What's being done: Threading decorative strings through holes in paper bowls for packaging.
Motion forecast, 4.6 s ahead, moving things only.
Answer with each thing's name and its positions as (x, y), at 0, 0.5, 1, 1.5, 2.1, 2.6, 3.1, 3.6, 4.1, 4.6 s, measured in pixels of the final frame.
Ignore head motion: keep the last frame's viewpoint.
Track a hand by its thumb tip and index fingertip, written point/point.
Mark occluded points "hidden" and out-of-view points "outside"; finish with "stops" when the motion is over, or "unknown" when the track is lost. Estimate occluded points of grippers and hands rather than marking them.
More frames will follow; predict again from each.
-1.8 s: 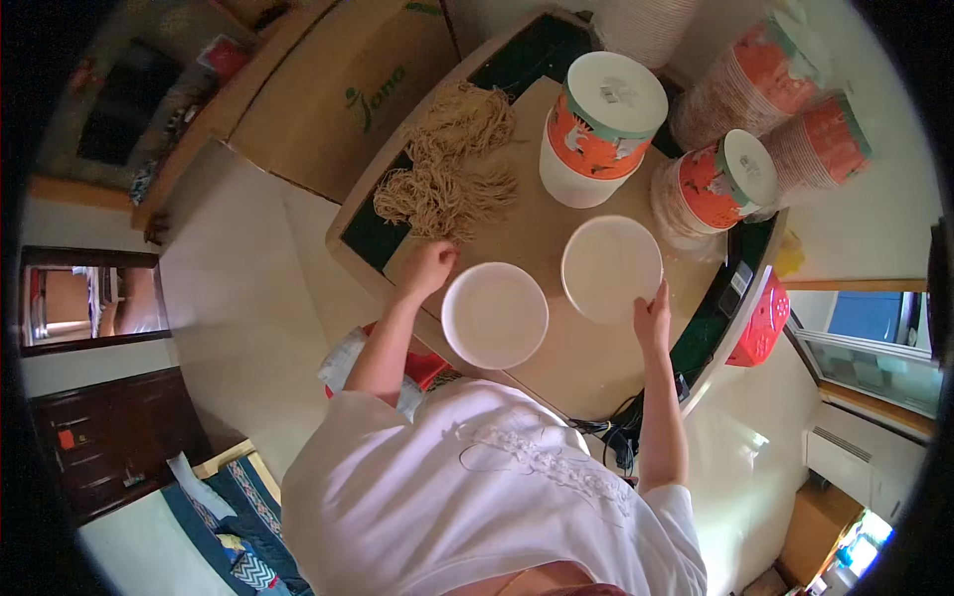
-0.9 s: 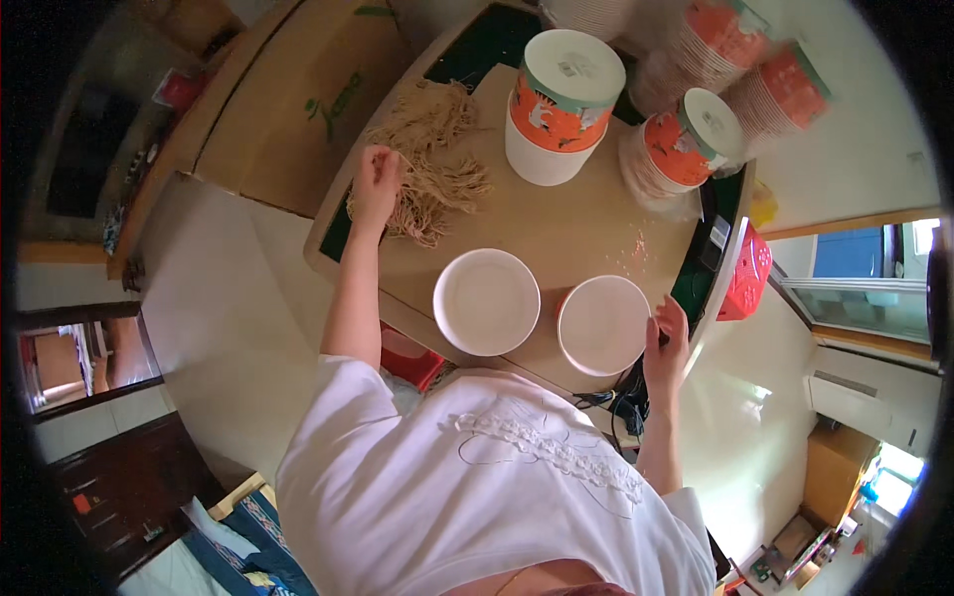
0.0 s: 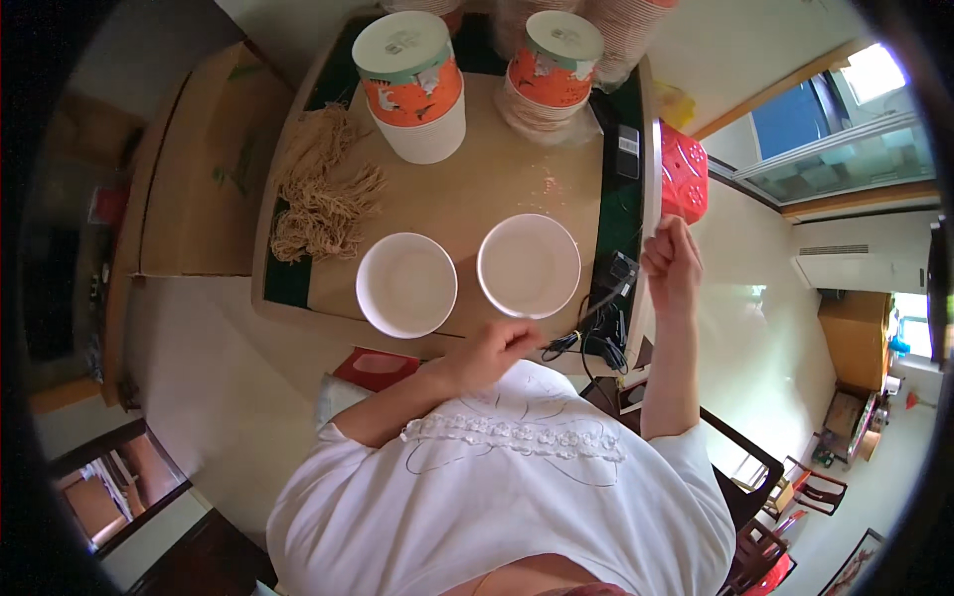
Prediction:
orange paper bowl with white inside: (528, 265) (528, 265) (528, 265) (528, 265) (528, 265) (530, 269) (505, 261) stops
tan twine string: (596, 305) (563, 311) (566, 298) (561, 277) (556, 271) (573, 236) (570, 253) (565, 256) stops
left hand: (536, 344)/(539, 345) (560, 311)/(568, 293) (554, 300)/(555, 297) (551, 284)/(552, 281) (553, 277)/(552, 275) (511, 232)/(517, 223) (555, 228)/(558, 246) (558, 256)/(557, 255) (553, 262)/(553, 264) (537, 258)/(535, 253)
right hand: (679, 219)/(664, 228) (571, 319)/(564, 316) (574, 302)/(573, 291) (572, 279)/(572, 273) (568, 272)/(567, 270) (578, 238)/(578, 236) (574, 246)/(573, 245) (570, 257)/(569, 253) (566, 263)/(565, 259) (566, 252)/(567, 254)

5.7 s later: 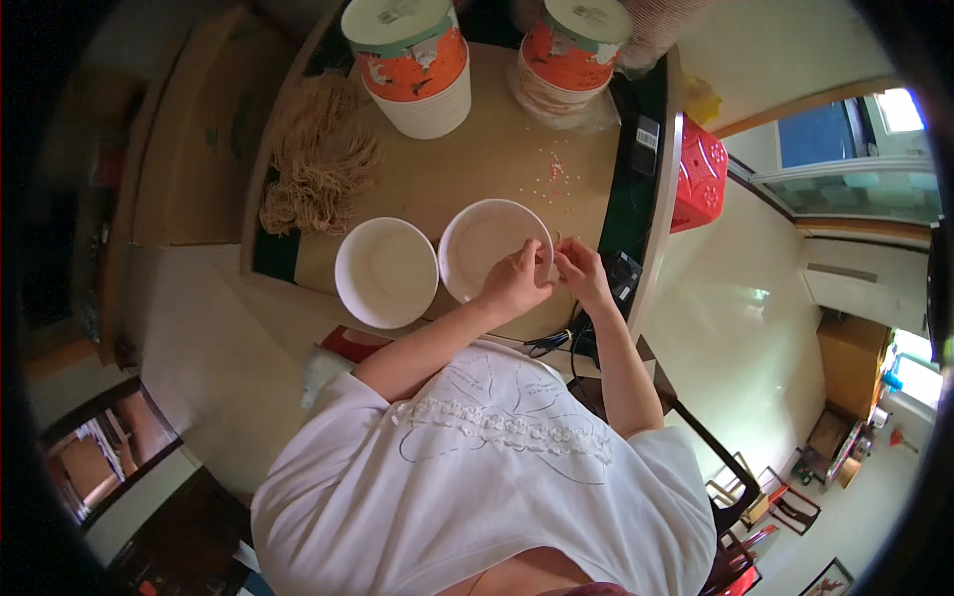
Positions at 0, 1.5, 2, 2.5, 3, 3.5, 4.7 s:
orange paper bowl with white inside: (495, 255) (493, 233) (492, 231) (490, 233) (484, 233) (485, 231) (511, 244)
tan twine string: (558, 256) (523, 247) (527, 257) (528, 240) (519, 244) (522, 243) (543, 252)
left hand: (547, 270)/(542, 253) (513, 261)/(522, 230) (515, 258)/(520, 251) (516, 250)/(517, 229) (513, 253)/(515, 226) (517, 249)/(520, 233) (545, 244)/(540, 244)
right hand: (554, 254)/(552, 251) (535, 248)/(537, 245) (528, 259)/(526, 261) (533, 242)/(538, 238) (528, 244)/(535, 238) (530, 248)/(536, 242) (551, 260)/(549, 253)

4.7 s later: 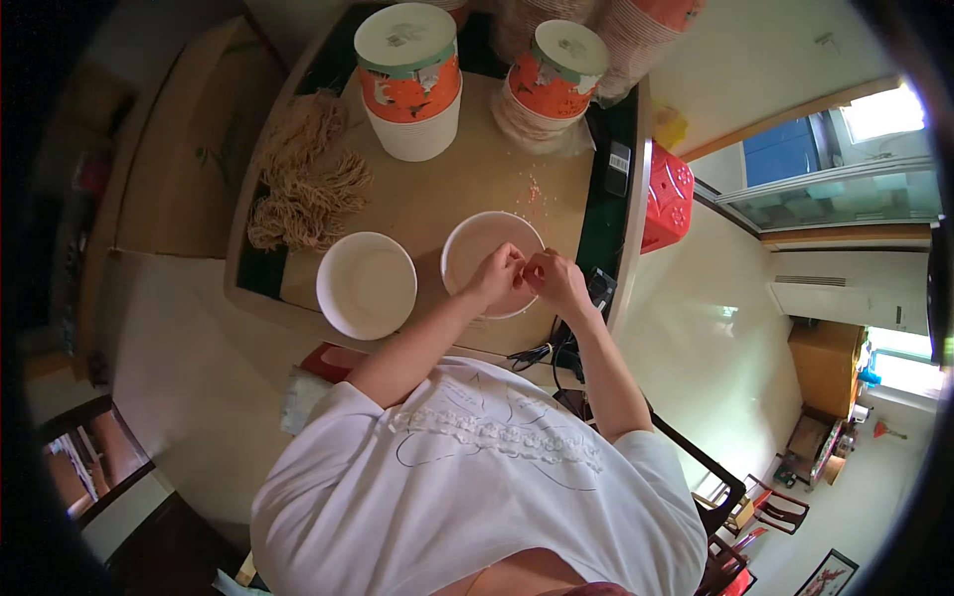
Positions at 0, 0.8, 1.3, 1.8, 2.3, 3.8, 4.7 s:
orange paper bowl with white inside: (493, 262) (496, 255) (496, 255) (495, 254) (494, 248) (469, 248) (469, 248)
left hand: (524, 262)/(519, 263) (517, 286)/(522, 278) (520, 280)/(513, 281) (530, 277)/(516, 277) (524, 286)/(516, 279) (506, 262)/(509, 263) (505, 259)/(508, 264)
right hand: (531, 276)/(530, 269) (532, 268)/(534, 266) (537, 261)/(536, 259) (531, 272)/(530, 269) (532, 261)/(533, 258) (521, 270)/(516, 259) (516, 263)/(516, 260)

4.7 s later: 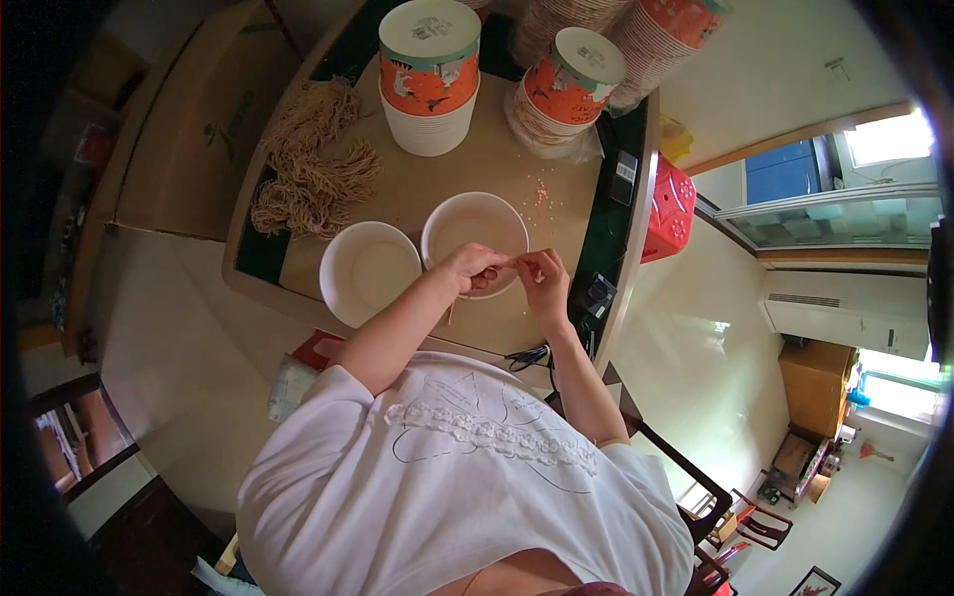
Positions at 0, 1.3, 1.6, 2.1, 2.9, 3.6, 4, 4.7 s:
orange paper bowl with white inside: (474, 244) (474, 244) (474, 244) (474, 244) (474, 244) (474, 244) (472, 248) (482, 306)
tan twine string: (511, 262) (516, 259) (515, 262) (511, 259) (510, 262) (511, 258) (527, 244) (513, 242)
left hand: (510, 260)/(512, 264) (514, 255)/(513, 256) (507, 261)/(509, 262) (507, 262)/(508, 261) (509, 264)/(506, 260) (504, 259)/(500, 257) (529, 227)/(531, 220) (508, 201)/(511, 207)

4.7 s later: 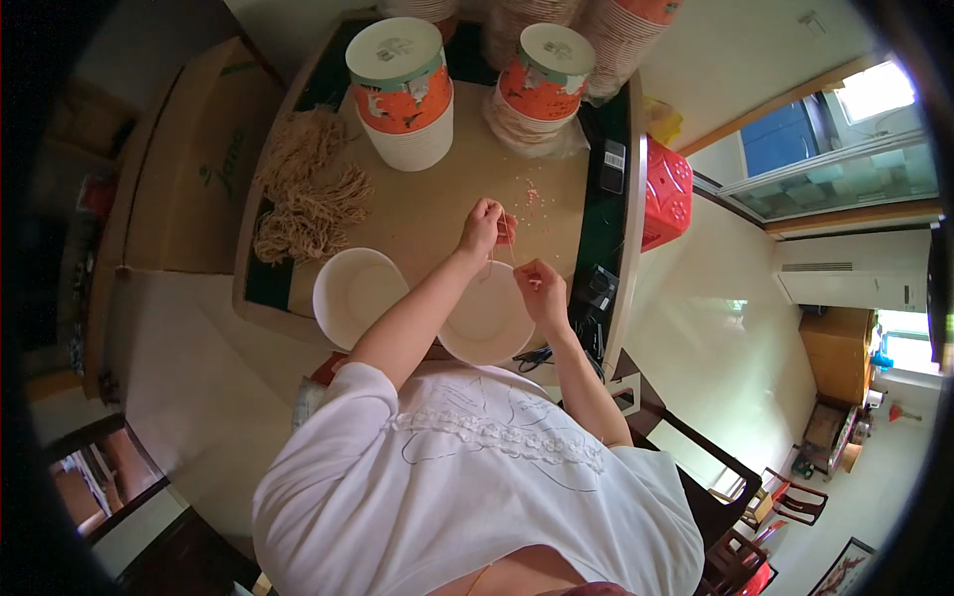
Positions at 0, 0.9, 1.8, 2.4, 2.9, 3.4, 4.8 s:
orange paper bowl with white inside: (486, 311) (492, 313) (508, 279) (482, 274) (482, 274) (482, 274) (474, 242)
tan twine string: (508, 244) (511, 263) (490, 343) (496, 349) (492, 337) (485, 293) (453, 253)
left hand: (499, 205)/(502, 211) (510, 239)/(507, 247) (466, 305)/(470, 292) (487, 338)/(495, 327) (494, 355)/(498, 350) (499, 328)/(496, 328) (484, 282)/(501, 262)
right hand: (518, 275)/(521, 274) (522, 272)/(525, 268) (537, 343)/(527, 337) (518, 341)/(525, 335) (504, 349)/(512, 344) (507, 345)/(509, 344) (511, 278)/(517, 277)

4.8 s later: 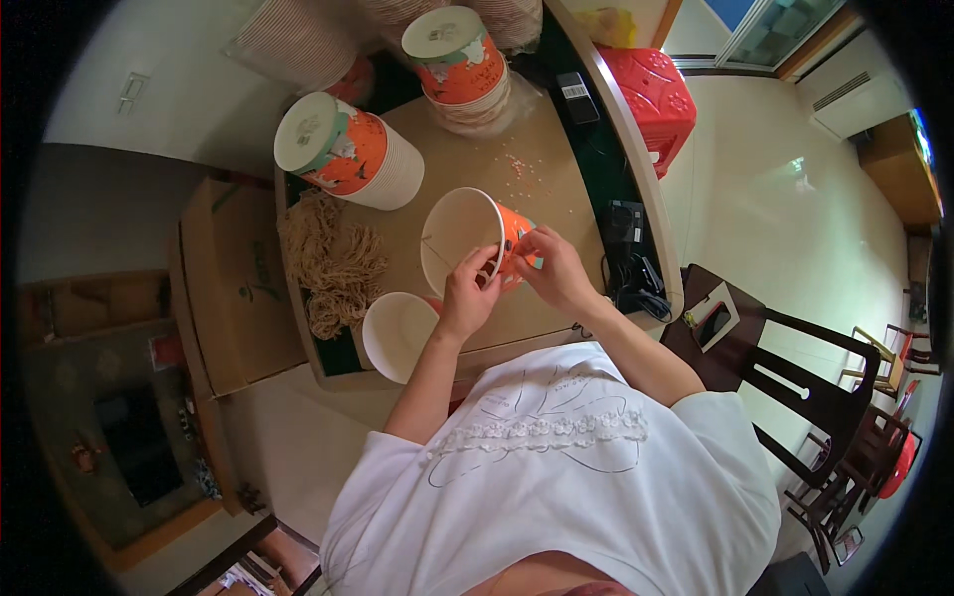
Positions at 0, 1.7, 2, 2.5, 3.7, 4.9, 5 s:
orange paper bowl with white inside: (471, 243) (519, 256) (514, 251) (510, 233) (500, 237) (490, 239) (490, 239)
tan twine string: (455, 264) (526, 247) (523, 241) (523, 230) (515, 235) (495, 244) (494, 244)
left hand: (497, 274)/(502, 249) (545, 241)/(543, 239) (535, 230)/(528, 228) (552, 239)/(548, 237) (538, 232)/(526, 226) (532, 235)/(532, 236) (531, 234)/(535, 238)
right hand: (516, 260)/(523, 255) (548, 230)/(541, 224) (551, 239)/(551, 229) (550, 221)/(550, 219) (546, 225)/(550, 222) (539, 239)/(536, 234) (539, 241)/(536, 234)

